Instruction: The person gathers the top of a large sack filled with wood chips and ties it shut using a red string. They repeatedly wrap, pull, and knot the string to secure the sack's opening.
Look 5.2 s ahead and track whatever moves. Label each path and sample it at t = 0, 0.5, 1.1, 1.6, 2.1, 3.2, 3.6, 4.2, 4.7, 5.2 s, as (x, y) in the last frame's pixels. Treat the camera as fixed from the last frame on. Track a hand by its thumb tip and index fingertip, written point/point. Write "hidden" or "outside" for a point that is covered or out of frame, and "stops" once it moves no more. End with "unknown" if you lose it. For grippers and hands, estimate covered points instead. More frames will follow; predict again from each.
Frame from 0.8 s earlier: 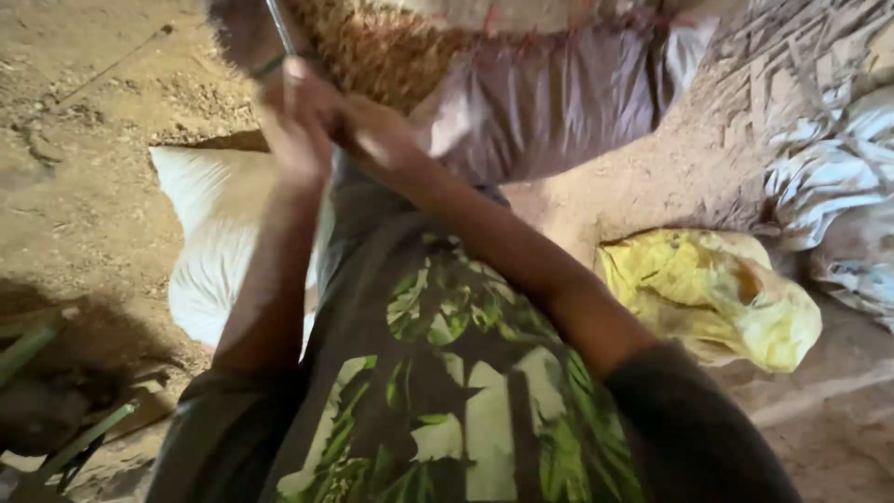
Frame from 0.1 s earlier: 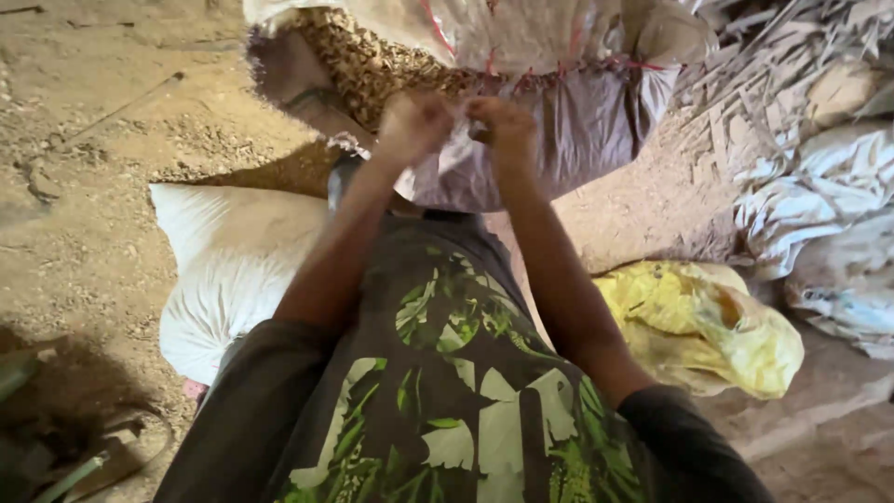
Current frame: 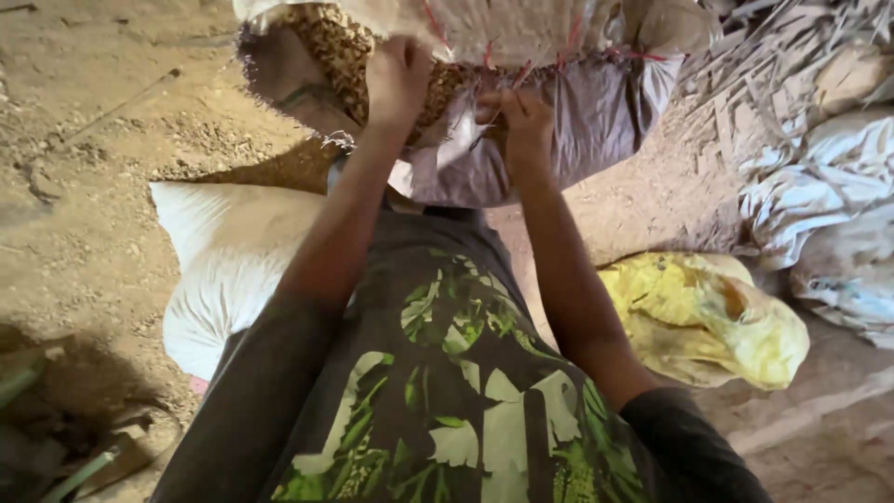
large woven sack of wood chips: (475, 77) (476, 72) (474, 59) (511, 72) (575, 80) (554, 57) (533, 61) stops
red string: (436, 28) (494, 21) (430, 71) (491, 38) (527, 67) (528, 75) (487, 27) (475, 35) (479, 36) (485, 44)
large metal needle: hidden hidden hidden hidden hidden hidden (438, 13) (452, 25) (465, 26) (468, 39)
left hand: (424, 47)/(418, 55) (480, 35)/(481, 52) (416, 81)/(410, 83) (468, 59)/(461, 79) (523, 97)/(526, 95) (452, 49)/(441, 54) (424, 30)/(433, 41) (438, 39)/(445, 45) (448, 43)/(455, 48) (452, 54)/(458, 53)
right hand: (502, 95)/(490, 102) (562, 59)/(547, 71) (562, 48)/(546, 59) (534, 76)/(534, 75) (478, 107)/(487, 83) (503, 94)/(485, 85) (482, 55)/(472, 54) (475, 48)/(463, 63) (479, 49)/(465, 68) (485, 55)/(473, 76)

